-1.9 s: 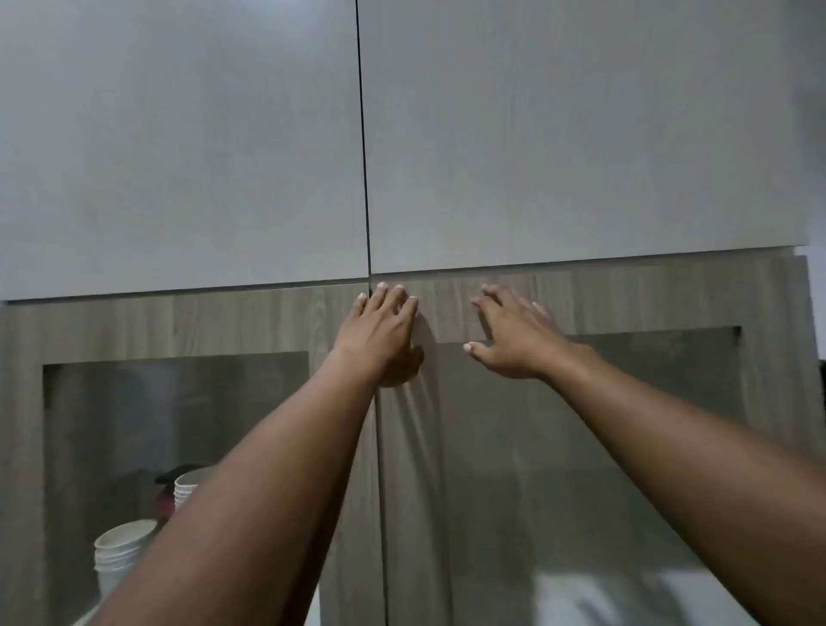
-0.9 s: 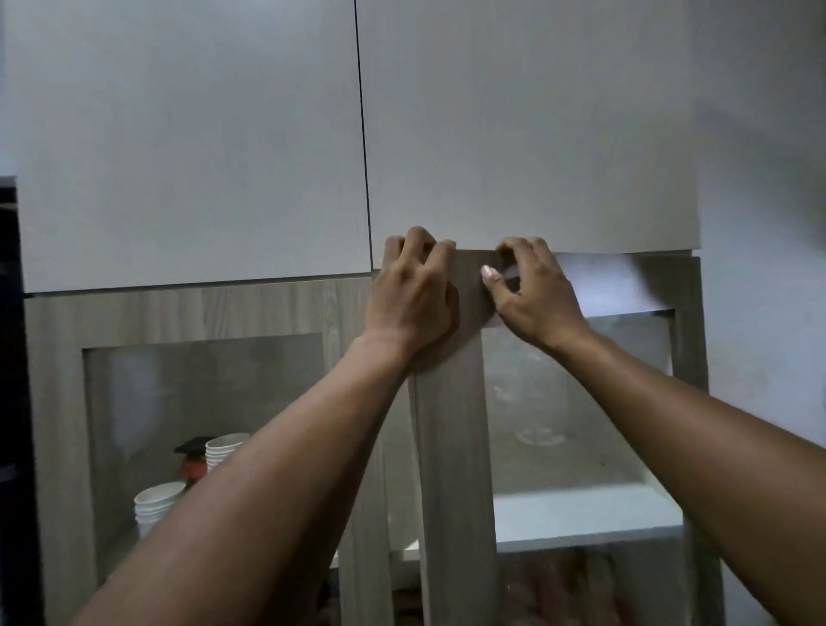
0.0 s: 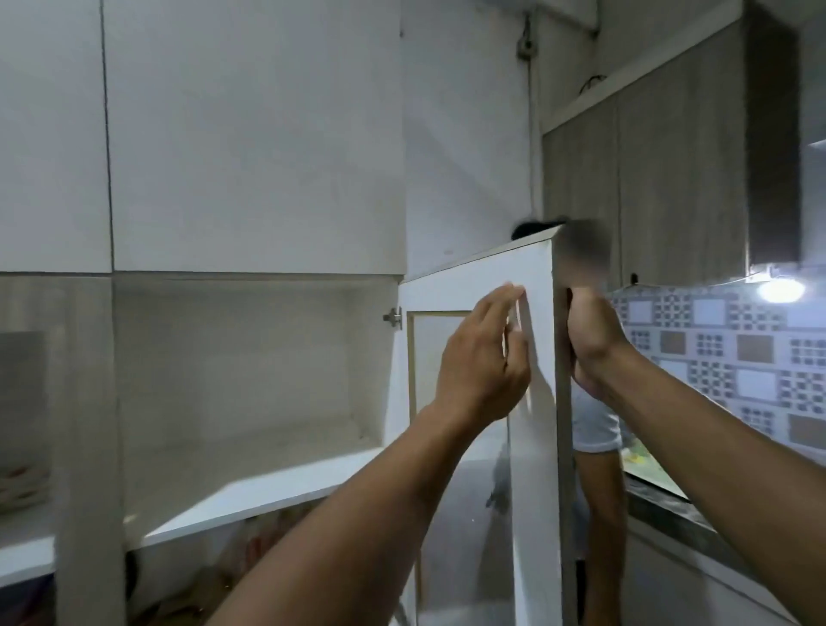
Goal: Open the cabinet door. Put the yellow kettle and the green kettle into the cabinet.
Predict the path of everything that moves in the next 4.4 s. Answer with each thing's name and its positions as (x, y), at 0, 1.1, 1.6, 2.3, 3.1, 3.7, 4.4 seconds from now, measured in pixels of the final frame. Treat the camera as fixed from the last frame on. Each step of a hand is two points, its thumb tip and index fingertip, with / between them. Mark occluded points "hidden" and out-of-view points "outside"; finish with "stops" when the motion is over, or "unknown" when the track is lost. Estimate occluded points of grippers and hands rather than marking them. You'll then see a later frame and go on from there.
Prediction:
wood-framed glass cabinet door: (480, 497) (531, 472) (526, 464) stops
left hand: (516, 323)/(521, 285) (592, 399)/(597, 353) (389, 498)/(389, 442) unknown
right hand: (566, 274)/(525, 301) (644, 351)/(680, 307) (428, 449)/(426, 406) outside outside outside outside

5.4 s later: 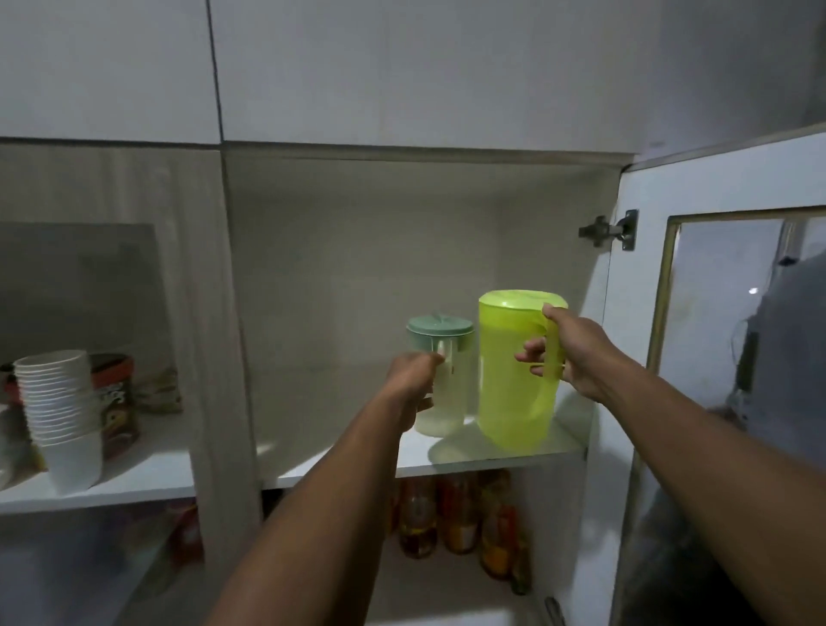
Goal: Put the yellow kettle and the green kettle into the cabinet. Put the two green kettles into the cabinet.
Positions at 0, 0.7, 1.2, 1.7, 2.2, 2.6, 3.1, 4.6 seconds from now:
yellow plastic kettle: (520, 370) (484, 336) (482, 328) stops
translucent kettle with green lid: (440, 374) (443, 341) stops
left hand: (441, 356)/(445, 364) (444, 334)/(444, 331) (450, 328)/(448, 336) (434, 329)/(421, 333) (286, 408)/(274, 414) outside unknown
right hand: (545, 307)/(533, 323) (497, 304)/(497, 311) (493, 296)/(489, 313) (479, 307)/(490, 312) (316, 387)/(324, 391) outside outside outside

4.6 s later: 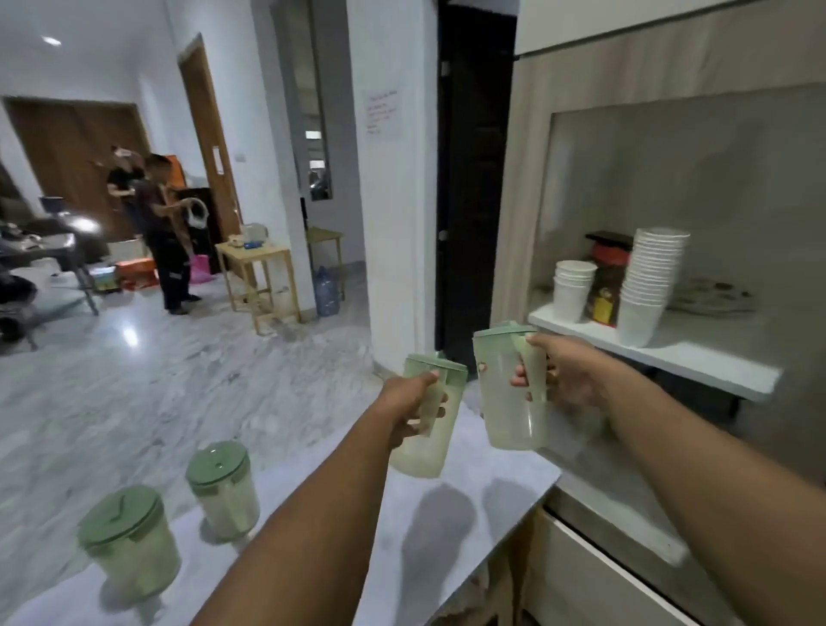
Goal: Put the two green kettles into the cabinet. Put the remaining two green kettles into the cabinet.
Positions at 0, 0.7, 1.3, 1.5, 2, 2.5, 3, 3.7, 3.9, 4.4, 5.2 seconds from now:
translucent kettle with green lid: (511, 387) outside outside outside outside stops
translucent kettle with green lid: (427, 417) outside outside outside outside stops
translucent kettle with green lid: (225, 489) (225, 489) (225, 489) (225, 489) (225, 489) (225, 489) (225, 489) (225, 489) (225, 489) (225, 489) (262, 492)
translucent kettle with green lid: (132, 541) (132, 541) (132, 541) (132, 541) (132, 541) (132, 541) (132, 541) (132, 541) (132, 541) (132, 541) (148, 552)
left hand: (441, 373)/(440, 389) outside outside outside outside outside outside (320, 498)/(311, 503) (101, 583)/(97, 597) (117, 563)/(115, 581) (148, 485)/(169, 515)
right hand: (525, 336)/(522, 354) outside outside outside outside outside outside (450, 467)/(452, 471) (279, 516)/(291, 523) (220, 489)/(244, 500) (258, 441)/(257, 465)

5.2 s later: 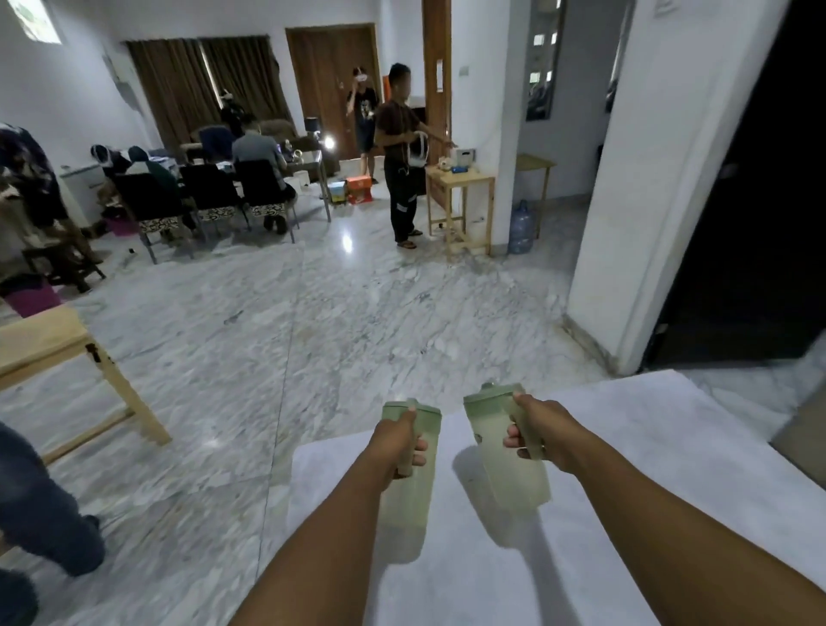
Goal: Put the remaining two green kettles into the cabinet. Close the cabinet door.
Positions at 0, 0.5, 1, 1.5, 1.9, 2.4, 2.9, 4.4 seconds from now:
translucent kettle with green lid: (507, 448) outside hidden hidden hidden hidden hidden hidden
translucent kettle with green lid: (408, 465) (792, 591) hidden hidden hidden hidden hidden hidden
left hand: (413, 404)/(424, 437) outside unknown
right hand: (514, 395)/(509, 420) outside unknown

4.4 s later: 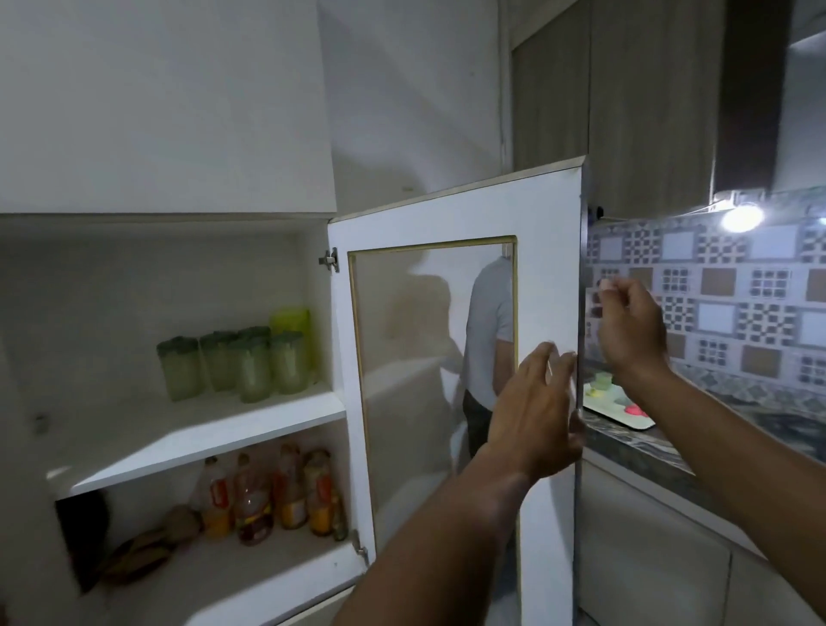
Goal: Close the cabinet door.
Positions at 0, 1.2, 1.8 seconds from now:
wood-framed glass cabinet door: (445, 432) (259, 467) (206, 426)
left hand: (585, 420)/(577, 348) (108, 485)/(79, 397) outside
right hand: (608, 285)/(594, 290) (165, 431)/(149, 384) (53, 433)/(55, 370)

